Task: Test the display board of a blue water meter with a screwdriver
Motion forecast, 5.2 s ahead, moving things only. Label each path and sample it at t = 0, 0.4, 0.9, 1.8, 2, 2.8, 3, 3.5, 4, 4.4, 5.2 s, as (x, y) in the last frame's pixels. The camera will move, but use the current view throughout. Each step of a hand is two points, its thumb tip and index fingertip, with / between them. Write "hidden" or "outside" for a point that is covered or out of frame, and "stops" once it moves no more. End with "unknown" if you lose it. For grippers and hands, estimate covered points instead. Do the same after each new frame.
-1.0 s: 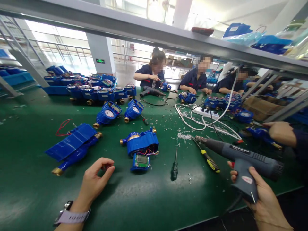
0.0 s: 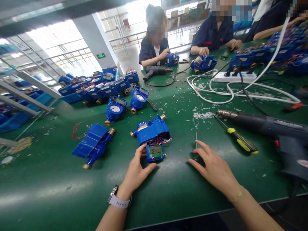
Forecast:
dark green screwdriver: (196, 153) (200, 162) (206, 162) (194, 156) (186, 159) (186, 168) (186, 168) (186, 170) (193, 182) (200, 186) (198, 190)
display board in blue housing: (155, 152) (162, 158) (164, 153) (166, 158) (170, 166) (173, 178) (173, 177) (170, 178) (164, 183) (161, 181) (163, 185)
left hand: (154, 162)/(146, 145) (154, 164)/(148, 148) (169, 159)/(161, 143) (171, 167)/(166, 145) (175, 181)/(171, 151) (173, 190)/(174, 163) (176, 194)/(174, 161) (178, 199)/(172, 160) (160, 189)/(168, 170) (153, 177)/(160, 167) (170, 194)/(163, 170)
right hand: (193, 158)/(194, 155) (200, 166)/(196, 157) (205, 163)/(201, 157) (186, 171)/(187, 155) (175, 186)/(180, 157) (173, 192)/(178, 166) (174, 191)/(177, 166) (174, 198)/(177, 167) (187, 184)/(184, 170) (196, 187)/(193, 175) (194, 191)/(192, 180)

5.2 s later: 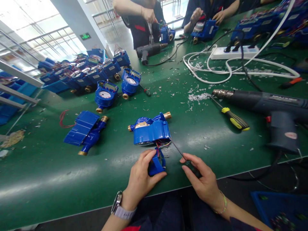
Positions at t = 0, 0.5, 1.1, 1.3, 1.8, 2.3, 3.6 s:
dark green screwdriver: (190, 166) (187, 169) (182, 171) (179, 172) (182, 166) (182, 167) (180, 166)
display board in blue housing: (156, 164) (156, 158) (148, 159) (152, 158) (155, 158) (162, 159) (163, 161)
left hand: (163, 171)/(156, 151) (159, 166)/(150, 147) (152, 166)/(144, 147) (150, 164)/(141, 148) (153, 165)/(146, 150) (161, 171)/(152, 156) (166, 176)/(168, 152)
right hand: (185, 166)/(183, 156) (183, 170)/(177, 161) (179, 171)/(171, 167) (176, 172)/(168, 168) (177, 168)/(174, 166) (173, 169)/(177, 168) (166, 175)/(176, 168)

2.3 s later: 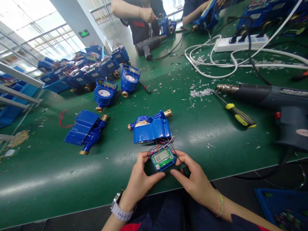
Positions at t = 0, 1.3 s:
left hand: (162, 170)/(153, 155) (167, 177)/(169, 151)
right hand: (174, 169)/(178, 168) (167, 175)/(177, 168)

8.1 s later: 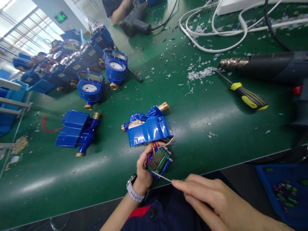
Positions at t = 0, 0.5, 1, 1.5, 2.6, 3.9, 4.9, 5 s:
dark green screwdriver: (173, 182) (173, 182) (172, 182) (171, 181) (196, 183) outside (183, 170) (181, 169)
display board in blue housing: (159, 162) (159, 162) (159, 162) (159, 162) (156, 162) (148, 169) (161, 161) (163, 159)
left hand: (147, 149)/(162, 145) (146, 150)/(163, 144) (148, 151)/(164, 147) (147, 151)/(158, 145) (131, 156)/(151, 147) (107, 223)/(146, 182) (141, 168)/(143, 150) (146, 168)/(145, 150)
right hand: (193, 192)/(170, 184) (201, 198)/(171, 184) (202, 197)/(171, 183) (195, 195)/(168, 180) (195, 186)/(179, 172) outside (172, 171)/(177, 167) (167, 172)/(175, 166)

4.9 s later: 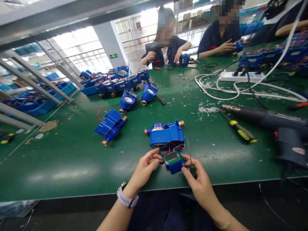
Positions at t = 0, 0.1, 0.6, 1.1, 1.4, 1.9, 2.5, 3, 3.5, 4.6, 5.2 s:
dark green screwdriver: (192, 167) (191, 167) (190, 160) (187, 161) (187, 162) (186, 163) (184, 165) (188, 170) (178, 173) (180, 172) (178, 173)
display board in blue housing: (173, 161) (175, 160) (178, 156) (174, 159) (174, 159) (172, 160) (169, 161) (163, 161) (166, 161) (168, 161) (168, 160)
left hand: (161, 158)/(160, 149) (164, 159)/(162, 150) (168, 163)/(163, 163) (176, 167)/(174, 147) (172, 163)/(173, 148) (174, 165)/(171, 147) (154, 149)/(167, 148) (152, 142)/(170, 148) (161, 144)/(174, 151) (164, 147)/(174, 152) (165, 146)/(175, 149)
right hand: (184, 166)/(187, 166) (180, 167)/(185, 165) (176, 162)/(187, 160) (176, 163)/(186, 163) (175, 164)/(185, 163) (173, 165)/(184, 164) (169, 169)/(180, 167) (187, 177)/(181, 161) (190, 181)/(175, 173) (197, 177)/(180, 175) (193, 179)/(177, 177)

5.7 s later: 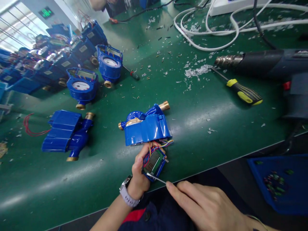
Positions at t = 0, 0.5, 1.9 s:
left hand: (143, 153)/(159, 146) (141, 154)/(155, 145) (136, 154)/(146, 143)
right hand: (186, 202)/(165, 187) (180, 198)/(160, 186) (164, 196)/(147, 173)

